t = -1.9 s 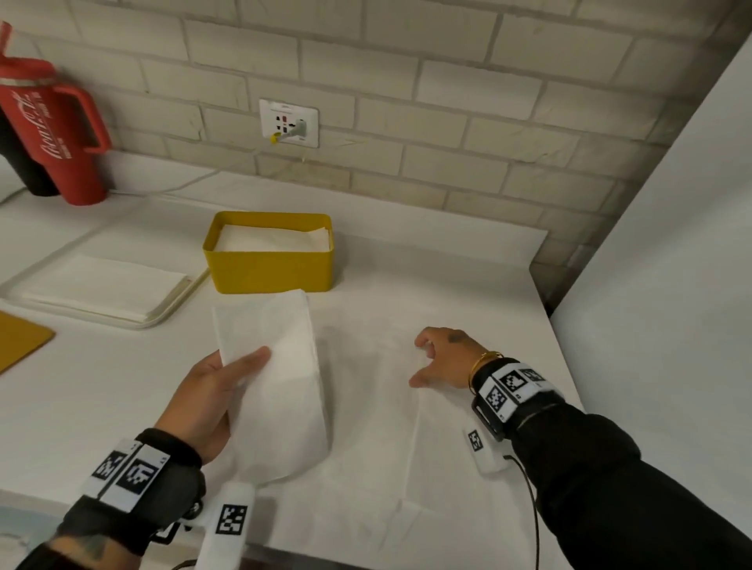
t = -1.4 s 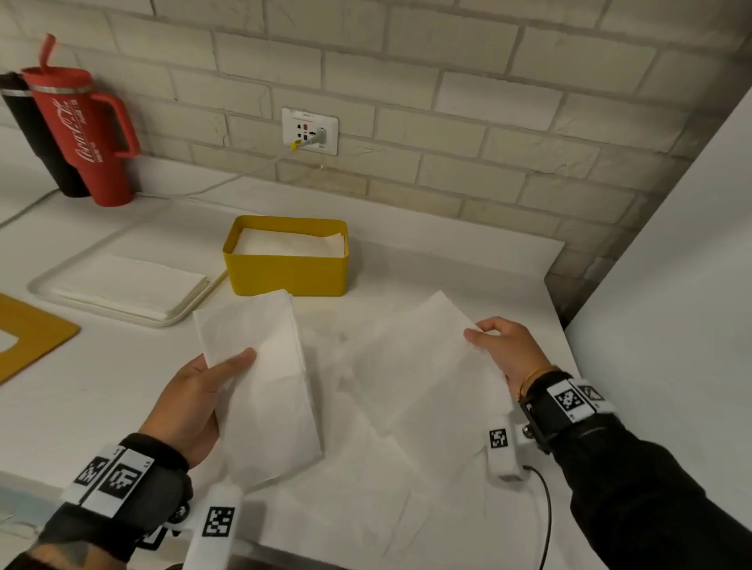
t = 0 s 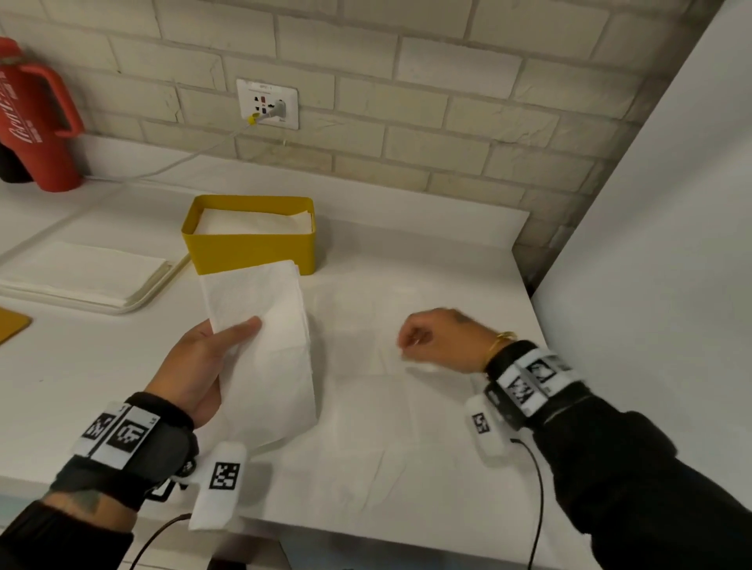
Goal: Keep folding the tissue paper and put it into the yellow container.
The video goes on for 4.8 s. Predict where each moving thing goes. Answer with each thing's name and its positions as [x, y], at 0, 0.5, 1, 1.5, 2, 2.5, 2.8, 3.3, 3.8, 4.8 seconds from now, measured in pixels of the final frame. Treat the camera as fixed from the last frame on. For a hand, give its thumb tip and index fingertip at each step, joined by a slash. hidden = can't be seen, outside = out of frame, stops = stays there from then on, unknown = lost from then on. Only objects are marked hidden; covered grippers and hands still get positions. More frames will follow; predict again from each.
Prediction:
stack of folded white tissues: [263, 353] [256, 342] [274, 336] [280, 335] [296, 338] [279, 333] [270, 348] [241, 353] [230, 358] [277, 350]
white tissue sheet: [378, 400] [370, 345] [307, 283] [349, 315] hidden hidden hidden hidden hidden hidden
white tissue sheet: hidden hidden hidden hidden hidden hidden hidden hidden [410, 344] [436, 369]
left hand: [257, 322]/[268, 316] [245, 309]/[252, 303] [286, 295]/[294, 291] [257, 292]/[273, 286] [228, 277]/[278, 279] [242, 279]/[272, 285] [258, 302]/[269, 275] [234, 335]/[245, 316] [224, 337]/[235, 325] [273, 329]/[282, 315]
right hand: [403, 355]/[400, 350] [391, 325]/[400, 315] [298, 313]/[292, 303] [361, 293]/[366, 289] [306, 297]/[305, 307] [288, 324]/[314, 298] [275, 368]/[274, 350] [329, 360]/[331, 357] [406, 289]/[426, 279] [484, 340]/[478, 327]

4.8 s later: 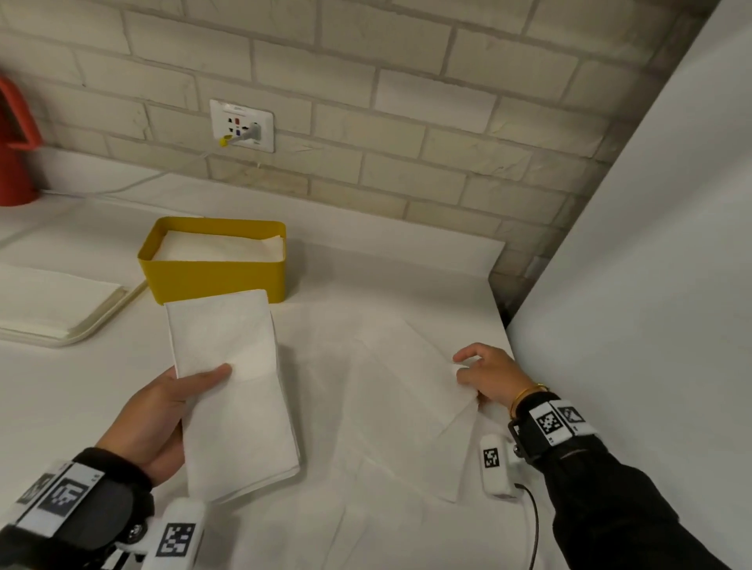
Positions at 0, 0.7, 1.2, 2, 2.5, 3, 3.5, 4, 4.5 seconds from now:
stack of folded white tissues: [233, 394] [183, 411] [214, 401] [241, 389] [223, 401] [246, 388] [236, 400] [192, 397] [185, 404]
white tissue sheet: [409, 405] [389, 397] [381, 393] [289, 351] [289, 385] [253, 383] hidden hidden hidden
white tissue sheet: hidden hidden hidden hidden hidden hidden hidden [388, 419] [417, 409]
left hand: [227, 371]/[240, 353] [175, 386]/[190, 369] [205, 379]/[220, 362] [248, 341]/[270, 342] [233, 353]/[245, 341] [195, 336]/[238, 331] [209, 349]/[245, 350] [162, 346]/[183, 348] [157, 354]/[179, 359]
right hand: [458, 375]/[452, 361] [417, 345]/[430, 346] [374, 342]/[384, 338] [244, 377]/[255, 362] [308, 345]/[309, 343] [259, 336]/[255, 321] [239, 356]/[246, 351] [390, 388]/[397, 378] [435, 391]/[446, 380]

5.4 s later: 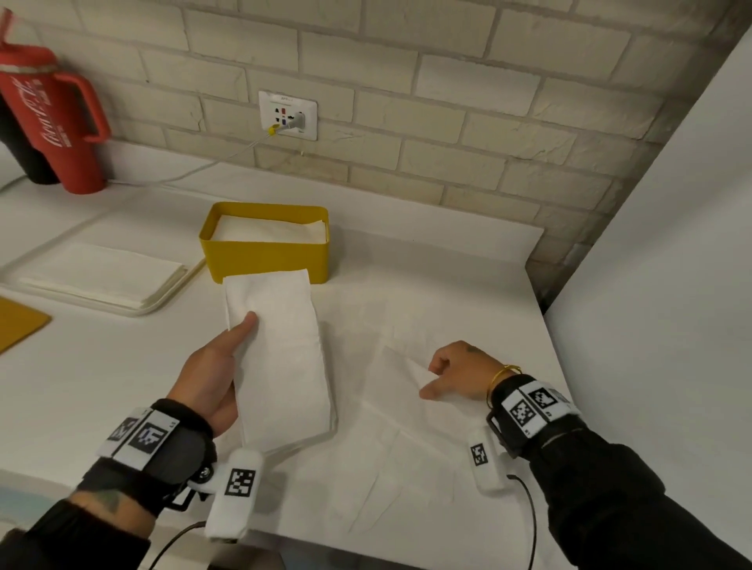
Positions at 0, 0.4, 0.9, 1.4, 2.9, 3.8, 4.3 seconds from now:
stack of folded white tissues: [280, 358] [311, 351] [311, 361] [296, 356] [243, 351] [208, 349] [202, 349]
white tissue sheet: [417, 397] [396, 325] [381, 296] [322, 336] hidden hidden hidden
white tissue sheet: hidden hidden hidden hidden [391, 408] [380, 393] [365, 388]
left hand: [255, 313]/[269, 318] [286, 305]/[305, 310] [283, 311]/[300, 316] [295, 299]/[322, 305] [220, 310]/[238, 308] [181, 310]/[198, 311] [173, 313]/[188, 315]
right hand: [418, 394]/[430, 375] [397, 291]/[407, 287] [404, 244]/[406, 260] [295, 317]/[300, 324] [391, 354]/[399, 347] [402, 332]/[435, 337] [374, 349]/[418, 333]

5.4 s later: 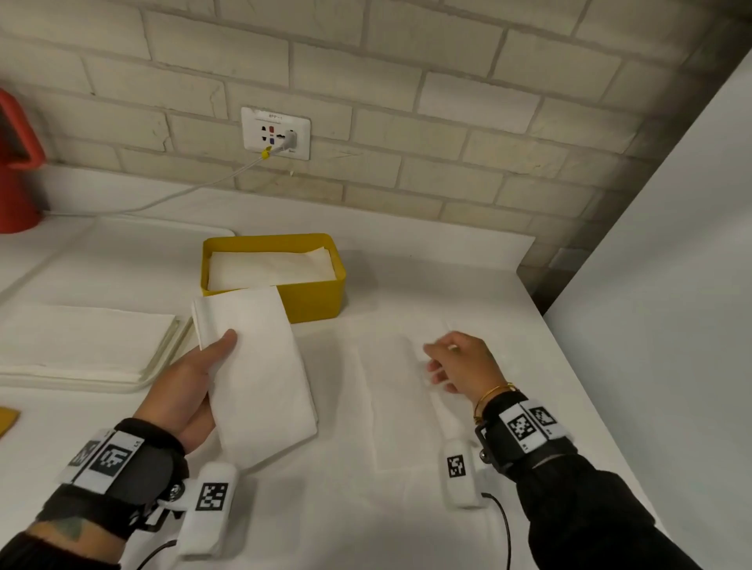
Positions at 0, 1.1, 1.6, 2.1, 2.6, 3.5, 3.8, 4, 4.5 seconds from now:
stack of folded white tissues: [259, 374] [297, 392] [318, 372] [273, 356] [278, 360] [285, 361] [290, 365] [290, 364] [294, 391]
white tissue sheet: [397, 400] [326, 353] hidden hidden hidden hidden hidden hidden hidden
white tissue sheet: hidden hidden hidden [413, 432] [428, 409] [404, 420] [393, 419] [411, 393] [332, 349]
left hand: [234, 331]/[252, 330] [299, 321]/[325, 326] [317, 331]/[337, 328] [263, 323]/[277, 312] [270, 327]/[284, 318] [274, 330]/[287, 320] [281, 331]/[294, 321] [283, 332]/[296, 323] [290, 304]/[321, 316]
right hand: [421, 346]/[426, 353] [342, 340]/[340, 309] [336, 352]/[343, 328] [454, 420]/[508, 410] [471, 384]/[483, 378] [415, 404]/[443, 403] [411, 407]/[430, 403] [421, 377]/[428, 368] [345, 322]/[366, 294]

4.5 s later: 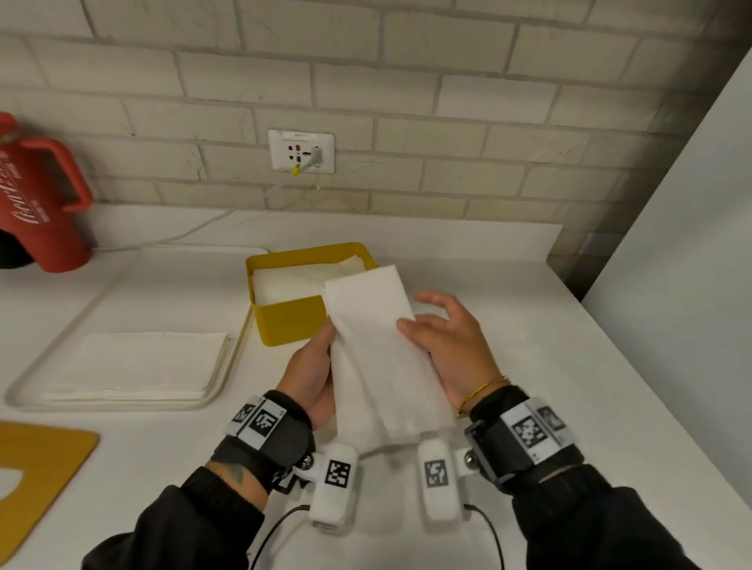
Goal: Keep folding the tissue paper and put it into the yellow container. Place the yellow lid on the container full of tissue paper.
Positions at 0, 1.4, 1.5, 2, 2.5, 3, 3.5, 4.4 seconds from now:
stack of folded white tissues: [355, 394] [315, 270] [311, 276] stops
white tissue sheet: hidden hidden hidden hidden [504, 413] [504, 413] [504, 413] [469, 361]
left hand: [342, 310]/[370, 320] [272, 275]/[246, 235] [269, 282]/[243, 235] [301, 278]/[285, 303] [412, 358]/[408, 356] [446, 441]/[448, 418] [426, 401]/[424, 361] [426, 319]/[417, 304]
right hand: [397, 322]/[412, 294] [357, 239]/[362, 222] [351, 249]/[354, 231] [334, 276]/[350, 297] [537, 332]/[539, 338] [554, 454]/[552, 430] [507, 386]/[522, 373] [501, 339]/[499, 334]

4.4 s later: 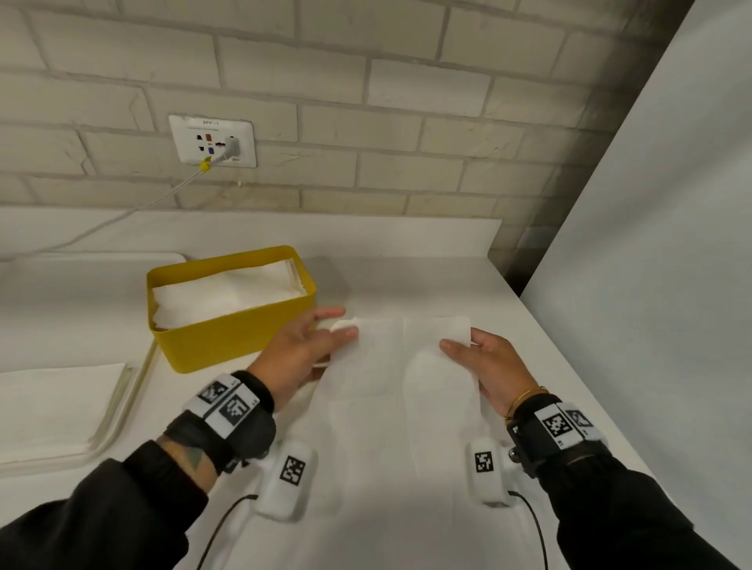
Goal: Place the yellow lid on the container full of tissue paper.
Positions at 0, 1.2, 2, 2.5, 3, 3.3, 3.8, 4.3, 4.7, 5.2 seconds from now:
white tissue sheet: [397, 394] [417, 338] [377, 420] [343, 427] [287, 412] [238, 422] [225, 448] [222, 472] [208, 490] [198, 484]
white tissue sheet: hidden hidden hidden hidden hidden [371, 414] [353, 401] [371, 448] [368, 443] [358, 455]
left hand: [358, 336]/[350, 318] [379, 335]/[374, 314] [331, 409]/[325, 399] [343, 401]/[339, 392] [284, 371]/[297, 357] [231, 389]/[242, 369] [195, 432]/[202, 408] [161, 463]/[164, 437] [148, 475]/[151, 450] [155, 452]/[154, 423]
right hand: [441, 347]/[439, 341] [485, 248]/[469, 266] [410, 391]/[422, 367] [378, 385]/[388, 400] [360, 393]/[363, 390] [368, 362]/[367, 341] [364, 365]/[367, 350] [367, 454]/[374, 438] [362, 389]/[367, 381] [345, 446]/[346, 418]

